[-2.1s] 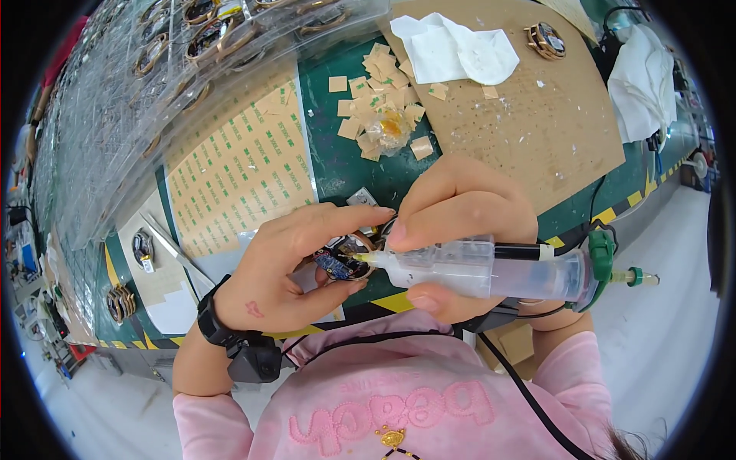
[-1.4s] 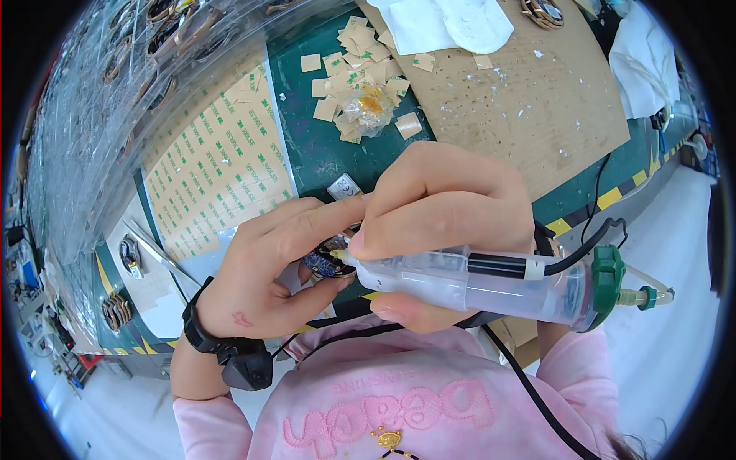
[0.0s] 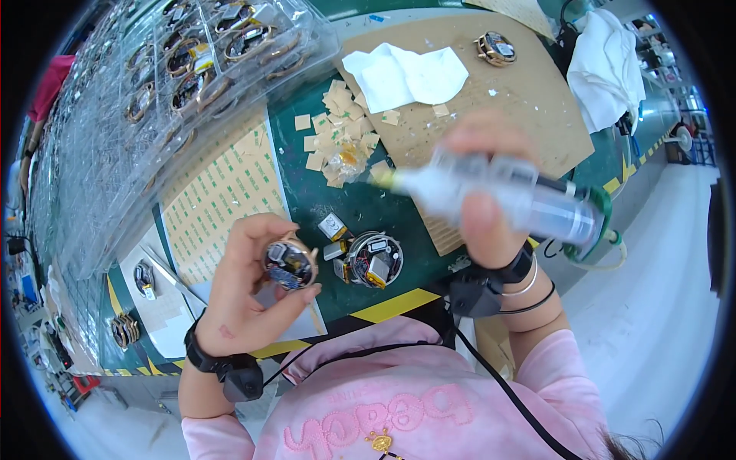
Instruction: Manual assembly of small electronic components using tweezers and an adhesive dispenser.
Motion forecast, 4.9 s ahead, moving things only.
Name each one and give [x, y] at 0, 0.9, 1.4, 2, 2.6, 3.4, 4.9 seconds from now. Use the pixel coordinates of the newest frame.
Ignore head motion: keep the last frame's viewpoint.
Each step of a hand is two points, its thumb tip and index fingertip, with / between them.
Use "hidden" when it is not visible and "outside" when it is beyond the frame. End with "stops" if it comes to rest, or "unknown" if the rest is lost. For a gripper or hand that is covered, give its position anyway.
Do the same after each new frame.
glue dispenser syringe: [500, 201] [492, 140] [492, 133] [484, 126] [516, 124] [515, 130] [496, 138]
left hand: [305, 286]/[292, 226] [277, 166]/[277, 145] [302, 135]/[300, 128] [370, 93]/[373, 86] [321, 105]/[322, 87] [285, 145]/[278, 137] [266, 144]/[289, 172]
right hand: [440, 203]/[440, 146] [424, 118]/[437, 85] [419, 115]/[432, 81] [411, 112]/[423, 78] [454, 94]/[458, 67] [452, 100]/[455, 73] [427, 114]/[438, 90]

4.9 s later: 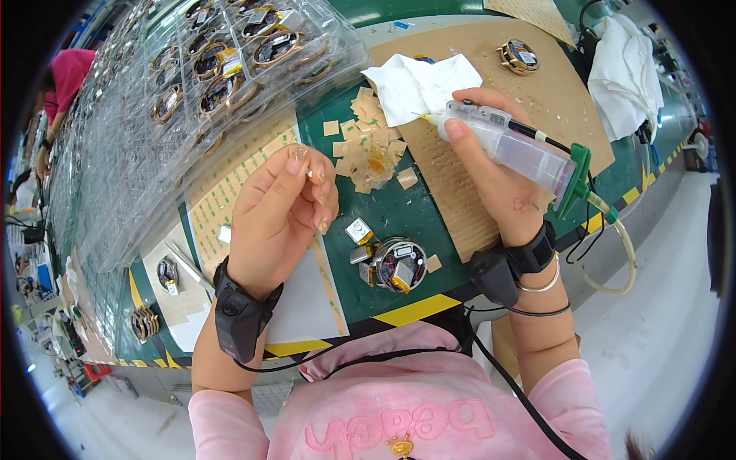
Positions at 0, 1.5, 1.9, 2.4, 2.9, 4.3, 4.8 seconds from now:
glue dispenser syringe: [514, 149] hidden [507, 149] [473, 193] [436, 235] [536, 135] [570, 111]
left hand: [292, 153]/[314, 181] [281, 165]/[308, 163] [281, 162]/[309, 149] [283, 157]/[311, 162] [294, 152]/[327, 165] [270, 153]/[299, 184] [206, 238]/[190, 207]

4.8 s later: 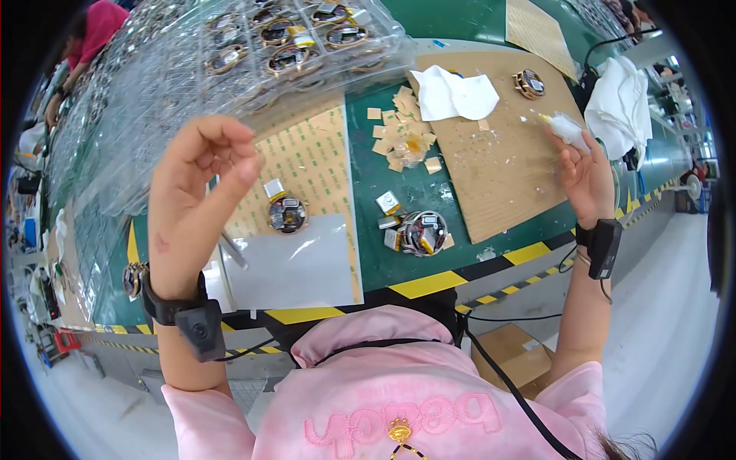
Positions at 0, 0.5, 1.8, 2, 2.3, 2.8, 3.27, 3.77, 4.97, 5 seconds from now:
glue dispenser syringe: [567, 130] [562, 149] stops
gold-rimmed watch module: [287, 214] [283, 218] [426, 230] [423, 222] [397, 227] [77, 185] [54, 139] [64, 125] [61, 107] [60, 108]
stack of watch modules with batteries: [422, 233] [422, 233] [426, 253] [423, 246] [395, 240] [102, 184] [63, 138] [72, 125] [67, 108] [66, 109]
left hand: [260, 172]/[253, 139] [280, 242]/[288, 194] [412, 260]/[437, 233] [405, 253]/[433, 230] [385, 240]/[404, 212] [106, 193]/[97, 160] [67, 133]/[59, 130] [75, 121]/[66, 122] [71, 103]/[61, 104] [70, 103]/[60, 104]
right hand: [590, 126]/[562, 123] [579, 153]/[561, 160] [550, 174]/[540, 175] [555, 169]/[544, 169] [556, 179]/[547, 180] [387, 241]/[384, 241] [379, 247]/[380, 246] [371, 249]/[370, 243] stops

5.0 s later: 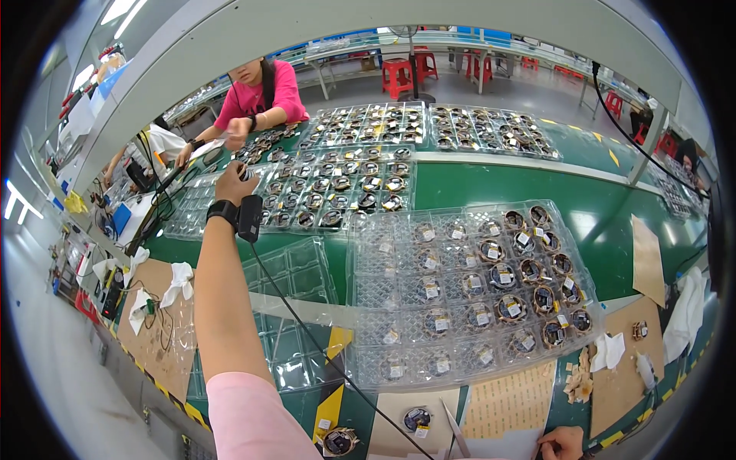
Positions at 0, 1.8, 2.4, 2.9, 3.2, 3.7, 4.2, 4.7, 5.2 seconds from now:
metal tweezers: [455, 429] [455, 429] [455, 429] [455, 429] [457, 422] [534, 447] [545, 444] [554, 429] [553, 410]
silver-rimmed watch module: [419, 420] [419, 420] [419, 420] [419, 420] [419, 420] [419, 420] [416, 417] [452, 422] [489, 416]
left hand: [256, 177]/[240, 164] [223, 344]/[222, 320] unknown
right hand: [546, 442]/[543, 441] [579, 428]/[578, 425] [620, 408]/[618, 403] [583, 422]/[578, 421] [553, 433]/[547, 434] [526, 450]/[517, 446] [535, 447]/[537, 444] [538, 441]/[537, 427] [542, 417]/[531, 408]

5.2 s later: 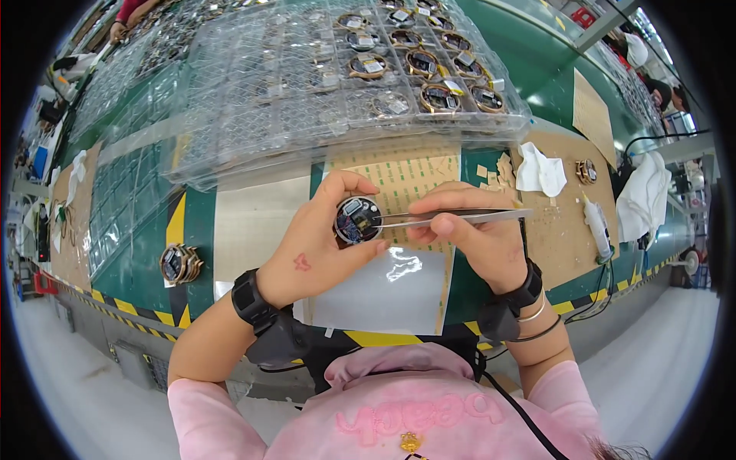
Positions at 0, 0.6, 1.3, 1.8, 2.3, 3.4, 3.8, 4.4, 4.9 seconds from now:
metal tweezers: [458, 217] [439, 253] [436, 254] [441, 226] [446, 224] [408, 285] [402, 282] [407, 291] [410, 290]
silver-rimmed watch module: [358, 221] [362, 237] [361, 237] [362, 242] [365, 247] [362, 238] [364, 241] [365, 249] [364, 252]
left hand: [381, 238]/[374, 187] [379, 254]/[378, 206] [375, 254]/[377, 204] [375, 261]/[378, 209] [376, 270]/[388, 220] [374, 249]/[382, 205] [375, 254]/[382, 211] [380, 259]/[388, 225] [379, 261]/[387, 232]
right hand: [434, 218]/[418, 207] [406, 248]/[412, 229] [404, 245]/[411, 232] [416, 224]/[414, 226] [418, 221]/[417, 229] [385, 242]/[378, 223] [384, 244]/[379, 232] [396, 256]/[378, 240] [395, 259]/[377, 247]

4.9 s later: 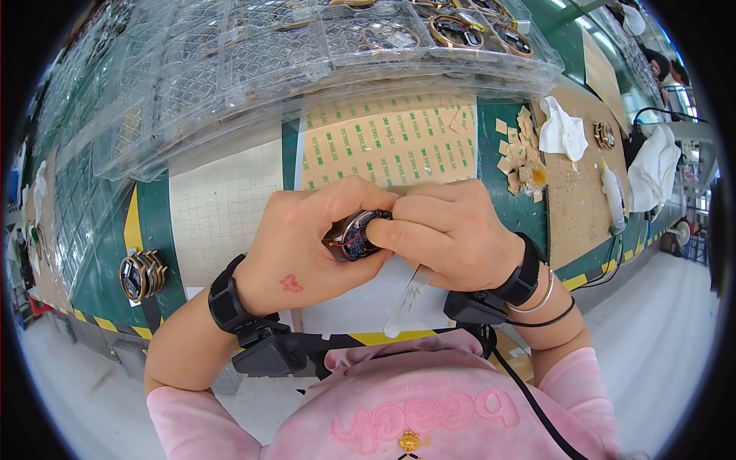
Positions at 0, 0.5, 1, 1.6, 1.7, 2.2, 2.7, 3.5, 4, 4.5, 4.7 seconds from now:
metal tweezers: [421, 278] [429, 275] [443, 273] [470, 276] [493, 263] [574, 200] [610, 191] [471, 250] [476, 228] [472, 239] [475, 235]
silver-rimmed watch module: [361, 235] [361, 237] [365, 243] [352, 229] [365, 228] [343, 215] [340, 207] [343, 189] stops
3M adhesive pad sheet: [391, 172] [391, 172] [391, 172] [391, 172] [391, 172] [391, 172] [391, 172] [391, 172] [391, 215] stops
left hand: [382, 245]/[390, 208] [382, 253]/[388, 214] [384, 257]/[394, 220] [378, 260]/[391, 212] [376, 251]/[386, 199] [364, 245]/[370, 184] [363, 235]/[368, 169] [368, 217]/[366, 161] stops
right hand: [401, 240]/[379, 230] [402, 245]/[387, 239] [399, 249]/[399, 245] [412, 264]/[417, 261] [430, 245]/[435, 244] [540, 177]/[550, 177] [580, 172]/[579, 173] [429, 247]/[433, 240] [431, 235]/[436, 222] [427, 243]/[432, 227] [428, 243]/[433, 230]

